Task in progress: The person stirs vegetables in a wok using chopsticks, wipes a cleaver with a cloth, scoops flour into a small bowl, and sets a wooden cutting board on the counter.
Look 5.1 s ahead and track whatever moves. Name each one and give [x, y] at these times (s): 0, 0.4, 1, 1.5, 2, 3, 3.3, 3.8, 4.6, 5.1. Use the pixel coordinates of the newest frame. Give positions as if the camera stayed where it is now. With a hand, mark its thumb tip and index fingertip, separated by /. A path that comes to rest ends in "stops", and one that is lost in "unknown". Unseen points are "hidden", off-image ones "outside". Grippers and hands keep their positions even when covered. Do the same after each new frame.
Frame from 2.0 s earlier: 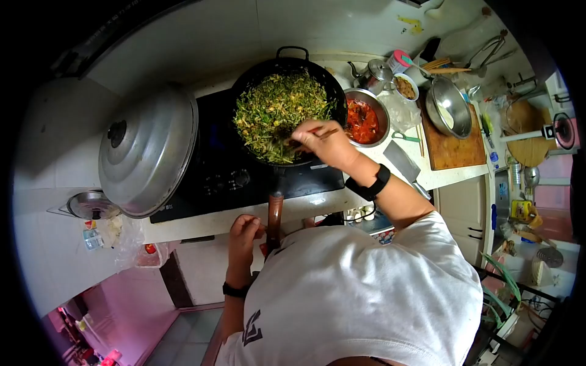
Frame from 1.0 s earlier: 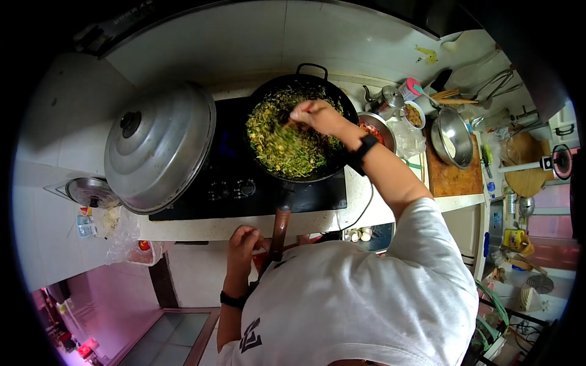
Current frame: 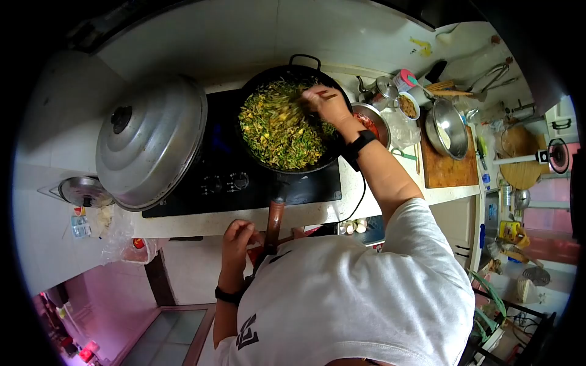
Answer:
brown wooden chopsticks: [309, 98] [310, 150] [328, 105] [307, 118] [288, 81] [346, 94] [333, 107] [323, 119] [333, 82] [320, 122]
left hand: [250, 225]/[252, 227] [251, 225]/[253, 228] [252, 227]/[254, 229] [251, 227]/[253, 228] [247, 232]/[249, 234] [242, 234]/[245, 235] [248, 232]/[250, 233] [249, 233]/[252, 235] [248, 240]/[250, 242] [251, 239]/[253, 240]
right hand: [304, 94]/[305, 97] [306, 152]/[304, 152] [321, 96]/[321, 99] [300, 116]/[299, 116] [288, 68]/[287, 72] [343, 90]/[343, 92] [325, 99]/[325, 103] [312, 112]/[311, 116] [332, 74]/[335, 78] [315, 120]/[315, 122]

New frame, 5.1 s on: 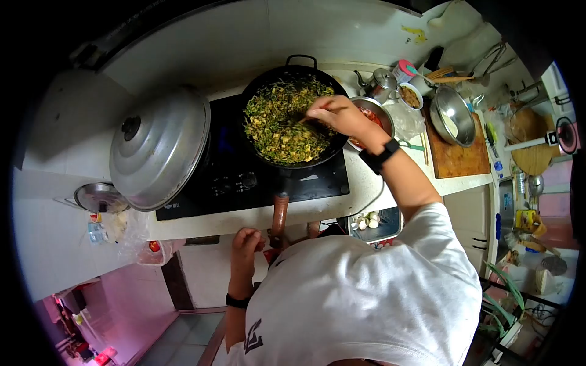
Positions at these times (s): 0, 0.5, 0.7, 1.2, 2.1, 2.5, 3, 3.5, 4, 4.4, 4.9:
brown wooden chopsticks: [316, 115] [336, 93] [340, 102] [335, 137] [317, 148] [323, 89] [286, 107] [311, 103] [330, 99] [334, 107] [346, 111]
right hand: [310, 114]/[311, 116] [328, 89]/[327, 91] [337, 99]/[338, 100] [336, 132]/[337, 134] [312, 152]/[309, 150] [316, 83]/[316, 84] [280, 108]/[282, 108] [308, 102]/[308, 102] [321, 91]/[323, 96] [327, 102]/[326, 107] [343, 101]/[344, 107]

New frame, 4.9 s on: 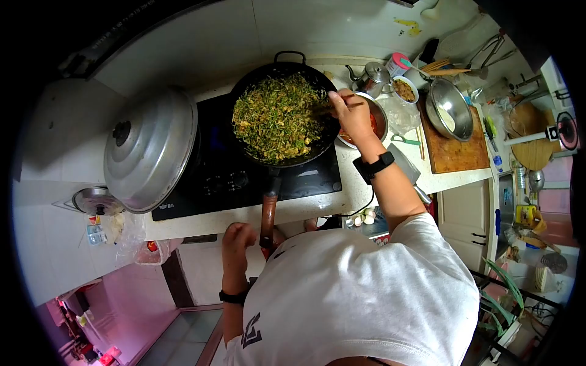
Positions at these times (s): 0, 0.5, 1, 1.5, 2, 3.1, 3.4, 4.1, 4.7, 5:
brown wooden chopsticks: [334, 107] [333, 114] [331, 129] hidden hidden hidden hidden hidden hidden hidden
steel cleaver: [407, 167] [407, 167] [407, 167] [407, 167] [407, 167] [407, 167] [405, 170] [393, 169] stops
left hand: [247, 227]/[249, 230] [248, 227]/[251, 228] [231, 223]/[235, 238] [249, 240]/[247, 230] [252, 252]/[253, 243] [364, 259]/[359, 255] [358, 268]/[353, 263] [334, 290]/[330, 285] [358, 289]/[353, 286] [368, 292]/[362, 288]
right hand: [330, 96]/[332, 102] [336, 121]/[338, 113] [352, 156]/[355, 143] [404, 212]/[403, 205] [405, 231]/[405, 226] [436, 202]/[438, 196] [425, 204]/[429, 196] [402, 209]/[407, 202] [419, 157]/[420, 151] [418, 151]/[418, 144]

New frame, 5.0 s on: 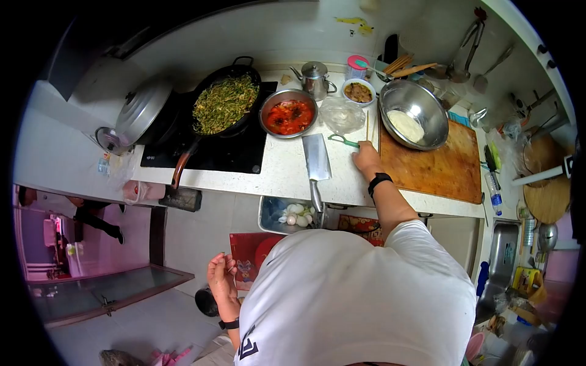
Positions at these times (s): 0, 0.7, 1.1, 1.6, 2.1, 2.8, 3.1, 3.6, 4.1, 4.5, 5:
clear plastic bag: [342, 115] [340, 116] [344, 120] [321, 165] [283, 211] [282, 217] stops
left hand: [220, 258]/[220, 254] [227, 266]/[227, 263] [228, 268]/[228, 264] [235, 261]/[236, 257] [231, 275]/[231, 271] [220, 287]/[220, 284] [211, 292]/[212, 289] [211, 284]/[212, 281] [216, 279]/[217, 275] [214, 284]/[215, 281] [220, 280]/[221, 276]
right hand: [354, 153]/[358, 146] [349, 134]/[353, 110] [355, 133]/[357, 132] [343, 173]/[342, 169] [297, 220]/[294, 218] [264, 211]/[258, 206] [238, 193]/[234, 189] [262, 198]/[259, 196] [268, 206]/[262, 200] [254, 194]/[253, 194] [279, 210]/[279, 207]

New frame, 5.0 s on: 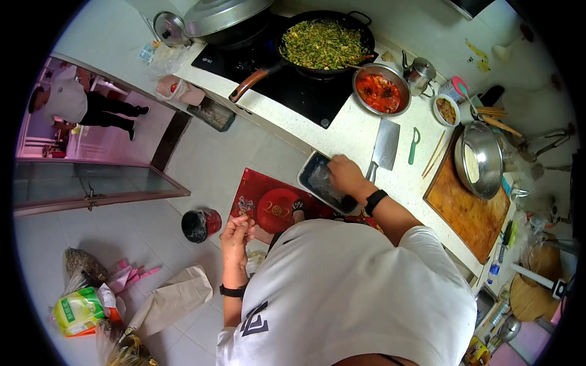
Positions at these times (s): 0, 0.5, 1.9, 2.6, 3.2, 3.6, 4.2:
left hand: [243, 223]/[245, 218] [225, 224]/[227, 221] [253, 209]/[254, 205] [251, 209]/[253, 205] [275, 203]/[276, 199] [286, 204]/[286, 200] [296, 204]/[296, 200]
right hand: [333, 176]/[333, 173] [302, 113]/[299, 101] [347, 137]/[346, 134] [353, 152]/[353, 150] [345, 193]/[343, 190] [346, 196]/[344, 193] [367, 197]/[375, 183]

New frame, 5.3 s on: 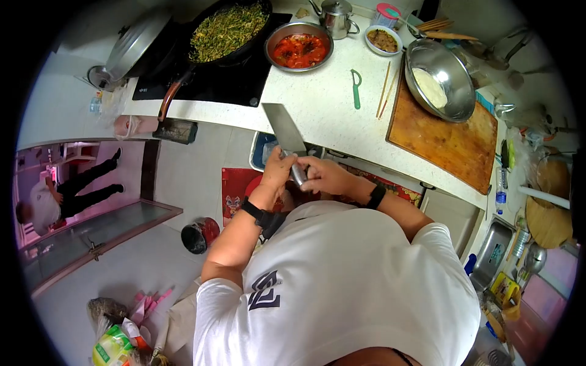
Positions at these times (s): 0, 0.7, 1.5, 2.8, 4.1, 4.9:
steel cleaver: [287, 136] [273, 162] [244, 158] [252, 154] [255, 148] [246, 130]
left hand: [295, 154]/[293, 150] [254, 193]/[254, 179] [231, 187]/[231, 182] [233, 197]/[236, 181] [229, 187]/[226, 176] [235, 162]/[235, 166]
right hand: [304, 183]/[298, 157] [296, 153]/[286, 130] [286, 169]/[263, 150] [317, 153]/[316, 126] [299, 170]/[297, 166] [292, 170]/[293, 165]

